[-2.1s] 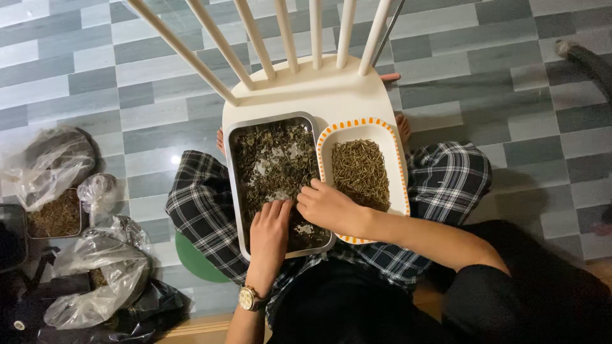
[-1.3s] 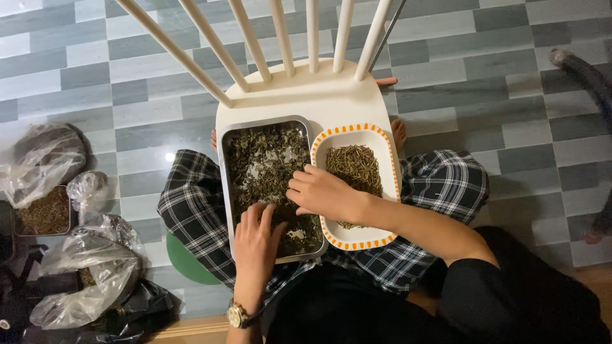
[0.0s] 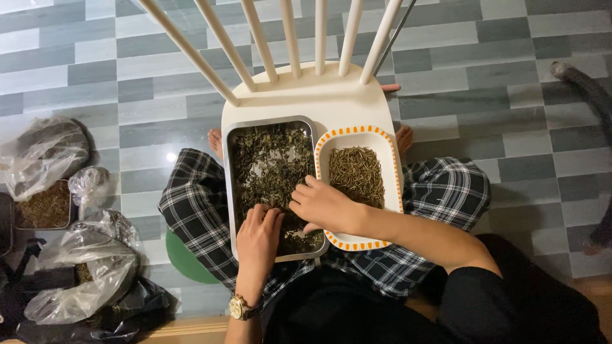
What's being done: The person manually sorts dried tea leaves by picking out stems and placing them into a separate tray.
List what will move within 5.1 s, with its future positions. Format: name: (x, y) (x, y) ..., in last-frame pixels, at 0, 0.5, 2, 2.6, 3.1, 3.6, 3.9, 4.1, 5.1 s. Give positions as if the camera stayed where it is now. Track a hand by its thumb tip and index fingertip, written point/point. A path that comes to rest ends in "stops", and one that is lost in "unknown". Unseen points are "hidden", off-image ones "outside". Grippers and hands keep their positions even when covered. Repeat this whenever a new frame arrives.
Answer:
loose dried tea leaves: (274, 182) (275, 181) (271, 179) (266, 169) (269, 165) (271, 164) (270, 164) (268, 170) (269, 171)
left hand: (282, 215)/(277, 212) (278, 221)/(277, 215) (284, 218)/(276, 203) (275, 201)/(276, 186) (278, 195)/(277, 186) (281, 195)/(279, 186) (294, 209)/(279, 189) (293, 222)/(275, 210) (282, 213)/(279, 209)
right hand: (308, 234)/(302, 206) (304, 208)/(304, 207) (294, 212)/(299, 204) (298, 181)/(290, 169) (293, 184)/(293, 181) (297, 183)/(296, 181) (300, 188)/(301, 185) (301, 197)/(299, 193) (295, 202)/(295, 198)

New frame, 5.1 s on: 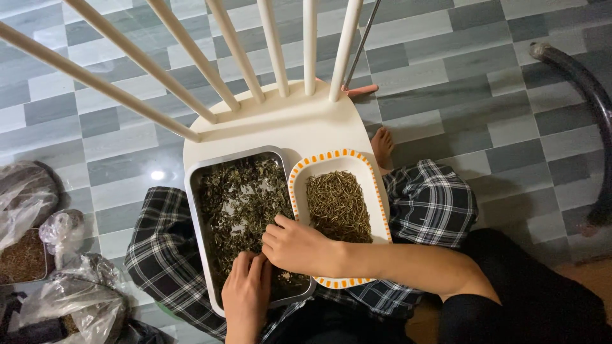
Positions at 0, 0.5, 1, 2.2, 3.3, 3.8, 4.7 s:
loose dried tea leaves: (247, 220) (247, 219) (247, 216) (247, 219) (257, 230) (253, 247) (249, 235)
left hand: (267, 264)/(263, 260) (261, 259)/(257, 255) (264, 261)/(252, 239) (265, 259)/(257, 248) (264, 278)/(259, 266) (265, 288)/(252, 267) (267, 282)/(259, 267)
right hand: (279, 251)/(279, 246) (276, 249)/(279, 246) (279, 256)/(261, 231) (277, 245)/(280, 244) (285, 263)/(269, 252) (284, 291)/(275, 263) (281, 270)/(279, 263)

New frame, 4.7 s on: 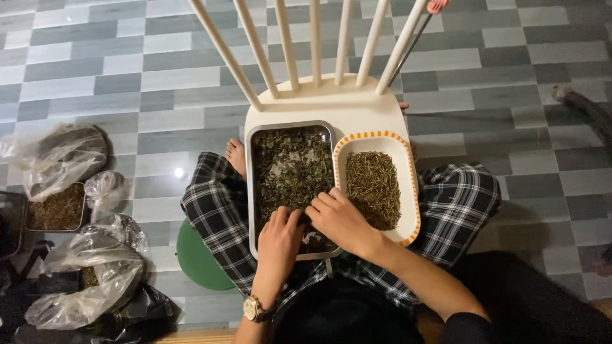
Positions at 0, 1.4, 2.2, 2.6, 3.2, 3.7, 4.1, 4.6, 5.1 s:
loose dried tea leaves: (294, 183) (294, 174) (294, 175) (290, 176) (289, 178) (290, 189) (290, 194) (294, 198) (295, 214)
left hand: (302, 228)/(299, 211) (304, 210)/(299, 191) (301, 204)/(296, 195) (302, 207)/(296, 202) (295, 227)/(300, 212) (306, 235)/(302, 217) (307, 237)/(303, 219) (304, 238)/(300, 223) (289, 202)/(283, 191)
right hand: (316, 220)/(315, 214) (316, 197)/(314, 192) (313, 200)/(315, 199) (321, 183)/(316, 176) (309, 153)/(309, 143) (295, 159)/(296, 154) (301, 162)/(304, 157) (302, 167)/(301, 161) (301, 178)/(304, 173)

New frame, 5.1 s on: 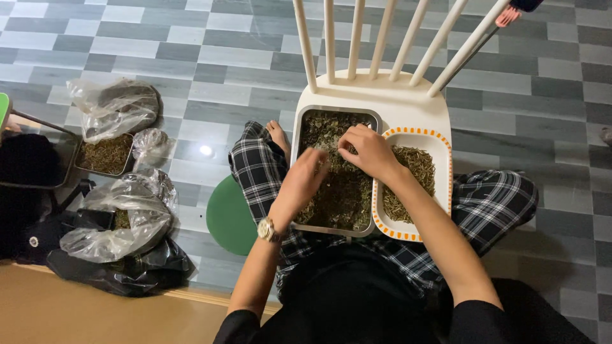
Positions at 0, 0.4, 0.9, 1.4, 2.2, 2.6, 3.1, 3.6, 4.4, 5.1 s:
loose dried tea leaves: (335, 175) (335, 171) (335, 171) (335, 171) (338, 162) (337, 156) (340, 159) (340, 163) (338, 161) (334, 156)
left hand: (329, 166)/(326, 156) (340, 154)/(336, 151) (336, 147)/(337, 146) (333, 153)/(331, 150) (336, 223)/(339, 180) (348, 204)/(362, 162) (338, 146)/(350, 133) (357, 145)/(355, 131) (347, 137)/(344, 134) (340, 174)/(338, 167)
right hand: (341, 151)/(344, 146) (342, 155)/(344, 148) (346, 148)/(347, 140) (347, 145)/(349, 136) (409, 195)/(416, 188) (401, 193)/(408, 187) (402, 192)/(408, 188) (400, 193)/(405, 189) (369, 144)/(371, 137) (361, 137)/(360, 138)

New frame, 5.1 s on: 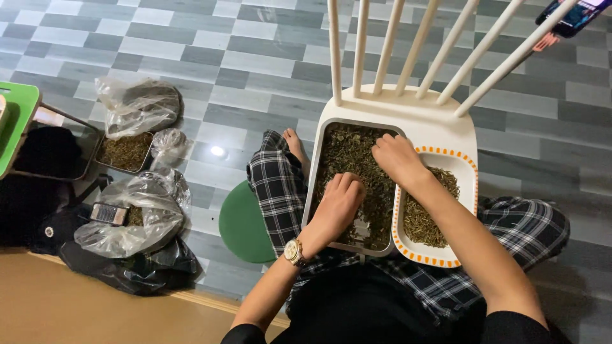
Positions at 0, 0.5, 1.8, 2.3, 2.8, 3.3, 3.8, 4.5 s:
loose dried tea leaves: (356, 177) (359, 178) (364, 190) (359, 181) stops
left hand: (362, 197)/(361, 190) (357, 194)/(357, 191) (339, 242)/(353, 202) (347, 209)/(358, 190) (353, 185)/(356, 167) (354, 212)/(358, 197) (349, 198)/(348, 186) (331, 168)/(334, 162)
right hand: (382, 156)/(382, 157) (373, 181)/(373, 173) (390, 252)/(383, 203) (377, 219)/(369, 191) (370, 185)/(369, 169) (376, 179)/(380, 174) (366, 184)/(368, 174) (376, 186)/(381, 181)

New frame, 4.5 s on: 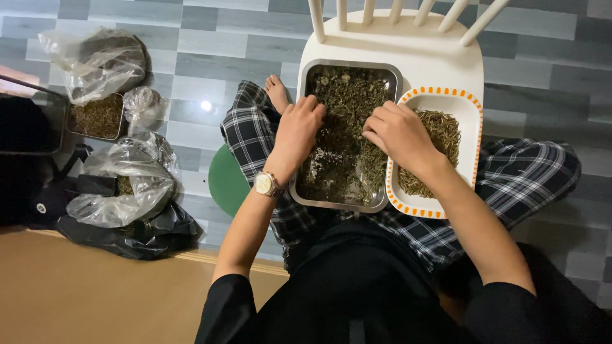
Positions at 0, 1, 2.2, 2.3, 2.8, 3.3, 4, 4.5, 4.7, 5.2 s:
left hand: (315, 120)/(318, 113) (328, 128)/(324, 122) (323, 123)/(322, 120) (326, 127)/(323, 122) (330, 103)/(331, 92) (327, 105)/(328, 99) (339, 145)/(340, 141) (342, 181)/(341, 177) (342, 181)/(341, 176) (333, 172)/(335, 166)
right hand: (365, 136)/(370, 131) (362, 111)/(363, 106) (366, 113)/(369, 108) (364, 115)/(367, 107) (364, 118)/(363, 110) (359, 118)/(356, 113) (348, 118)/(350, 108) (345, 113)/(342, 111) (344, 114)/(345, 112) (368, 115)/(370, 109)

